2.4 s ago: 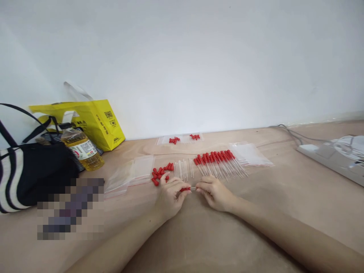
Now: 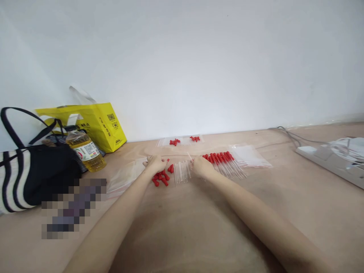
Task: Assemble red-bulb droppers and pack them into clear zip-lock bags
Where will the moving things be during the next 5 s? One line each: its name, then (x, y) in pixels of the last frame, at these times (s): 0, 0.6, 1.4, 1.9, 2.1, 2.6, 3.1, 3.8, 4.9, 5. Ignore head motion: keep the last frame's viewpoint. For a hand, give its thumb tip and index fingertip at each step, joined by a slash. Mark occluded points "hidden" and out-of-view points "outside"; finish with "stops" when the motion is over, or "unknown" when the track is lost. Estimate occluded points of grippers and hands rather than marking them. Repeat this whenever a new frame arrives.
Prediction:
red rubber bulb: (167, 161) (182, 177) (186, 182) (187, 185) (188, 187) (188, 189) (188, 190) (187, 188) (191, 163) (190, 162)
clear dropper tube: (191, 159) (196, 177) (196, 180) (194, 186) (195, 187) (194, 188) (194, 189) (195, 188) (194, 170) hidden
left hand: (168, 159)/(165, 163) (181, 179)/(183, 178) (186, 183)/(190, 182) (188, 185)/(190, 186) (190, 187)/(191, 189) (190, 188)/(192, 191) (191, 189)/(191, 192) (190, 187)/(189, 189) (163, 171)/(163, 165) (159, 170)/(160, 165)
right hand: (193, 167)/(194, 167) (209, 177)/(207, 181) (204, 181)/(197, 180) (204, 187)/(196, 186) (204, 187)/(197, 187) (202, 189)/(196, 189) (199, 189)/(197, 193) (200, 187)/(194, 189) (196, 170)/(193, 166) (194, 170)/(191, 167)

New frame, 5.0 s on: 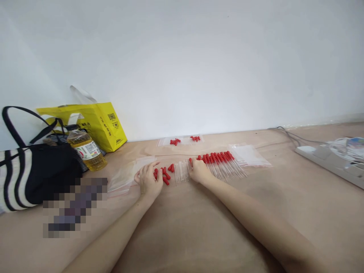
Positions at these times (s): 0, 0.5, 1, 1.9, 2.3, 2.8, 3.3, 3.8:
red rubber bulb: hidden (171, 167) (167, 160) (185, 183) (186, 182) (185, 184) (188, 188) (188, 187)
left hand: (160, 169)/(161, 164) (169, 167)/(168, 168) (167, 164)/(168, 167) (186, 186)/(188, 184) (186, 185)/(190, 183) (188, 185)/(190, 186) (190, 189)/(191, 191) (191, 189)/(192, 189)

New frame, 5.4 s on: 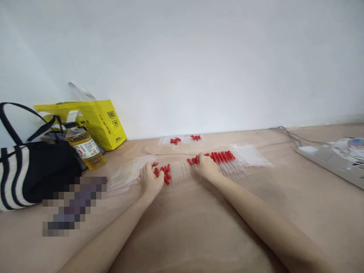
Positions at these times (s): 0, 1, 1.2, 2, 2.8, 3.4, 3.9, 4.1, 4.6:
red rubber bulb: hidden (164, 158) (167, 159) (186, 185) (188, 188) (188, 191) (187, 192) (188, 190) (194, 163)
clear dropper tube: hidden hidden (202, 155) (197, 184) (196, 188) (196, 190) (196, 190) (196, 189) (200, 171)
left hand: (160, 173)/(159, 166) (168, 157)/(166, 161) (171, 160)/(171, 163) (188, 187)/(189, 186) (190, 190)/(191, 191) (192, 191)/(193, 193) (192, 192)/(192, 194) (192, 190)/(192, 192) (180, 177)/(179, 171)
right hand: (195, 163)/(199, 161) (186, 162)/(189, 167) (202, 160)/(202, 165) (206, 186)/(199, 185) (206, 189)/(198, 188) (206, 190)/(199, 191) (204, 191)/(198, 192) (203, 190)/(197, 190) (204, 175)/(199, 174)

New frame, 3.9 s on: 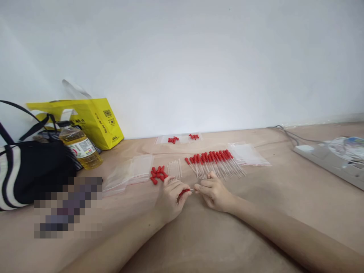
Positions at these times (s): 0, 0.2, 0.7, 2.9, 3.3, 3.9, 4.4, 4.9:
red rubber bulb: (184, 192) (184, 190) (192, 163) hidden hidden hidden hidden hidden
clear dropper tube: (193, 190) (194, 189) (197, 170) hidden hidden hidden hidden hidden
red rubber bulb: hidden hidden hidden (154, 170) (155, 170) (186, 178) (186, 180) (185, 181)
clear dropper tube: hidden hidden hidden (191, 155) (204, 170) (196, 179) stops
left hand: (189, 192)/(189, 194) (189, 190)/(189, 192) (177, 177)/(176, 170) (160, 166)/(158, 172) (159, 167)/(160, 168) (183, 179)/(186, 176) (187, 185)/(183, 183) (188, 183)/(189, 178)
right hand: (201, 191)/(195, 192) (200, 190)/(194, 190) (201, 175)/(197, 174) (192, 157)/(193, 162) (209, 176)/(207, 178) (209, 184)/(198, 180) (206, 183)/(198, 179) (205, 184)/(197, 180)

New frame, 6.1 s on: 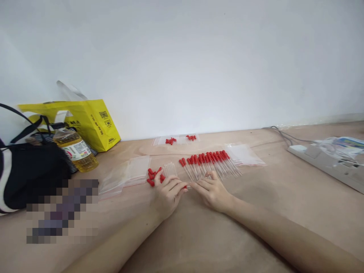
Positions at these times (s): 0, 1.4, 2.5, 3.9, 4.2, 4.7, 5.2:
red rubber bulb: (185, 187) (184, 188) (187, 160) hidden hidden hidden hidden
clear dropper tube: (191, 186) (191, 187) (191, 166) hidden hidden hidden hidden
red rubber bulb: hidden hidden hidden (163, 164) (185, 180) (185, 184) (186, 187)
clear dropper tube: hidden hidden hidden (173, 160) (193, 163) (193, 183) (192, 187)
left hand: (186, 187)/(188, 186) (188, 189)/(189, 188) (155, 167)/(157, 164) (164, 166)/(162, 167) (181, 182)/(186, 180) (186, 185)/(188, 186) (187, 187)/(188, 189)
right hand: (199, 187)/(189, 185) (197, 187)/(193, 189) (191, 167)/(189, 163) (174, 167)/(176, 167) (201, 167)/(195, 164) (203, 185)/(195, 182) (203, 187)/(195, 187)

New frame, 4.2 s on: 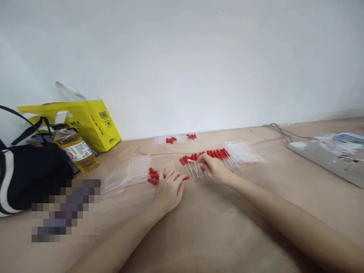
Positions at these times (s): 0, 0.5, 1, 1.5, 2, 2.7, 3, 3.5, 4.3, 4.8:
red rubber bulb: (186, 178) (186, 182) (188, 185) (188, 184) (189, 184) (186, 183) (188, 174) (202, 158) hidden hidden
clear dropper tube: (193, 162) (194, 181) (193, 185) (194, 183) (195, 184) (195, 183) (198, 176) hidden hidden hidden
red rubber bulb: hidden hidden hidden hidden hidden hidden hidden hidden (159, 174) (164, 167)
left hand: (182, 181)/(187, 179) (188, 183)/(189, 184) (189, 185)/(190, 187) (190, 185)/(193, 182) (190, 184)/(190, 186) (189, 184)/(189, 184) (181, 178)/(180, 170) (156, 164)/(156, 165) (167, 178)/(163, 176) (167, 170)/(170, 167)
right hand: (202, 165)/(196, 163) (204, 183)/(196, 181) (205, 185)/(196, 185) (199, 184)/(194, 185) (201, 183)/(198, 185) (199, 183)/(197, 184) (203, 177)/(201, 179) (202, 163)/(201, 163) unknown

